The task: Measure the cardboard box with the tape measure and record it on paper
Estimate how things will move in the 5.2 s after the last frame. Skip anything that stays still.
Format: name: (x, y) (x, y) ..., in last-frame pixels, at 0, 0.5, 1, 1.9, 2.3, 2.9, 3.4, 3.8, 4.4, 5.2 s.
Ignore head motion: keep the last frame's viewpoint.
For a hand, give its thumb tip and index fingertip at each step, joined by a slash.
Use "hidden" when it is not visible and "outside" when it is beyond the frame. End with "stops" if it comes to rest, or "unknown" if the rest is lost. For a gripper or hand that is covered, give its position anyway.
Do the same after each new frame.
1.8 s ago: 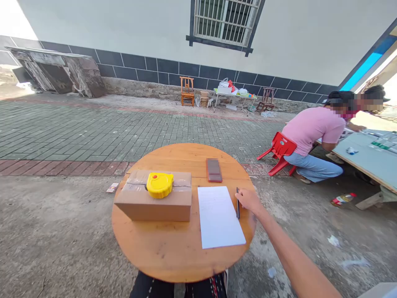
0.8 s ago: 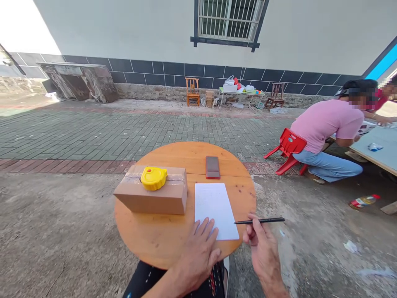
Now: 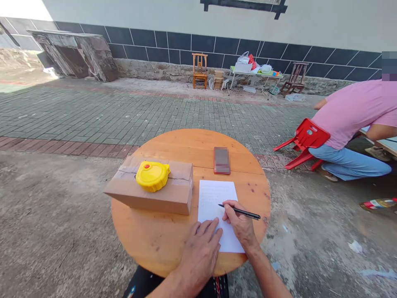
black pen: (240, 211) (238, 209) (236, 211) (235, 211) (235, 211) (235, 211) (236, 211) (236, 211) (243, 207) (210, 212)
left hand: (218, 243)/(223, 232) (217, 241)/(223, 232) (217, 241)/(222, 226) (218, 241)/(224, 226) (217, 241)/(224, 227) (221, 243)/(224, 227) (221, 243)/(224, 228) (222, 242)/(224, 227) (221, 244)/(223, 229) (95, 214)/(86, 196)
right hand: (225, 204)/(223, 206) (224, 203)/(222, 206) (224, 204)/(220, 207) (223, 204)/(219, 207) (223, 204)/(220, 207) (222, 204)/(219, 207) (223, 204)/(220, 207) (223, 204)/(220, 206) (236, 200)/(232, 192) (200, 191)/(198, 177)

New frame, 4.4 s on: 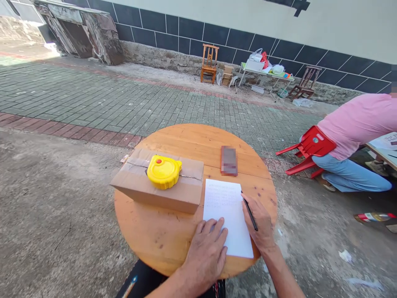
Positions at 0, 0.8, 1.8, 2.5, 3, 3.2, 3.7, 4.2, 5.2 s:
black pen: (250, 212) (234, 218) stops
cardboard box: (159, 183) (159, 183) (167, 185) (159, 185) (158, 193) (160, 193) (161, 187) (168, 185) (167, 192)
yellow tape measure: (164, 171) (164, 171) (197, 158) (197, 158) (197, 158) (197, 158) (197, 158) (214, 152) outside
left hand: (226, 248)/(228, 233) (100, 209)/(90, 189) (123, 184)/(129, 172) (120, 212)/(118, 192) (104, 215)/(108, 192) (117, 213)/(122, 196) (111, 167)/(120, 157) (129, 171)/(134, 159) outside
right hand: (243, 204)/(239, 195) (213, 193)/(211, 179) (194, 163)/(196, 152) (197, 207)/(198, 184) (206, 164)/(206, 156) (199, 176)/(197, 171) (200, 163)/(199, 175) (205, 161)/(212, 144) outside/(163, 274)

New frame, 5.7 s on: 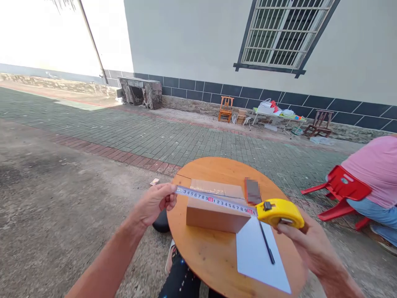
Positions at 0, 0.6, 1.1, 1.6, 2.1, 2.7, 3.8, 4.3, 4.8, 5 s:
yellow tape measure: (280, 214) (270, 189) (268, 191) (269, 191) (262, 228) (223, 235) (224, 245) (267, 257) (237, 250) (235, 244)
left hand: (180, 187)/(173, 197) (195, 181)/(187, 188) (198, 182)/(189, 190) (198, 182)/(189, 191) (210, 171)/(203, 178) (225, 183)/(219, 183) (222, 184)/(219, 188) (215, 186)/(211, 192) (195, 233)/(192, 240) (198, 225)/(196, 233)
right hand: (276, 222)/(273, 209) (269, 194)/(268, 186) (268, 196)/(265, 188) (268, 197)/(266, 189) (256, 237)/(265, 221) (218, 236)/(230, 234) (212, 248)/(232, 245) (256, 265)/(271, 256) (238, 261)/(237, 246) (238, 257)/(235, 240)

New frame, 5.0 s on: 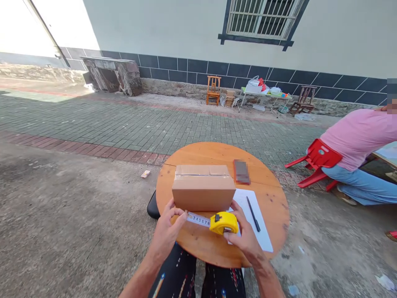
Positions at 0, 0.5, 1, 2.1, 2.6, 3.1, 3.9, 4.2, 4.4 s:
cardboard box: (203, 188) (200, 173) stops
yellow tape measure: (223, 223) (222, 219) (210, 203) (208, 196) (207, 196) (218, 187) (223, 186) (214, 164) (205, 162)
left hand: (186, 211)/(185, 218) (188, 192)/(188, 197) unknown
right hand: (226, 233)/(224, 218) (220, 226)/(222, 210) (203, 205)/(215, 199) (196, 193)/(208, 192) (194, 192)/(206, 192) (211, 189)/(222, 185) (223, 192)/(225, 184) (215, 169)/(214, 161) (214, 169)/(204, 160)

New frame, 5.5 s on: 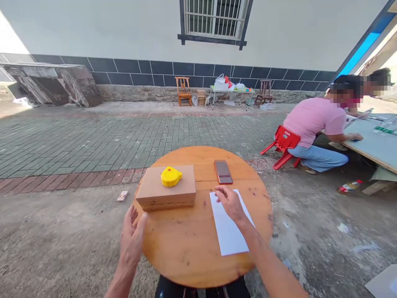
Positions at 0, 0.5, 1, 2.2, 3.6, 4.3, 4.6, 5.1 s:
black pen: hidden (245, 205) (280, 252) (262, 237) (243, 214) stops
left hand: (146, 213)/(136, 205) (218, 270)/(225, 255) (227, 253)/(231, 241) (222, 253)/(227, 241) (238, 251)/(240, 237) stops
right hand: (218, 192)/(214, 191) (251, 212)/(249, 214) (298, 260)/(290, 250) (270, 231)/(262, 231) (233, 211)/(231, 215) stops

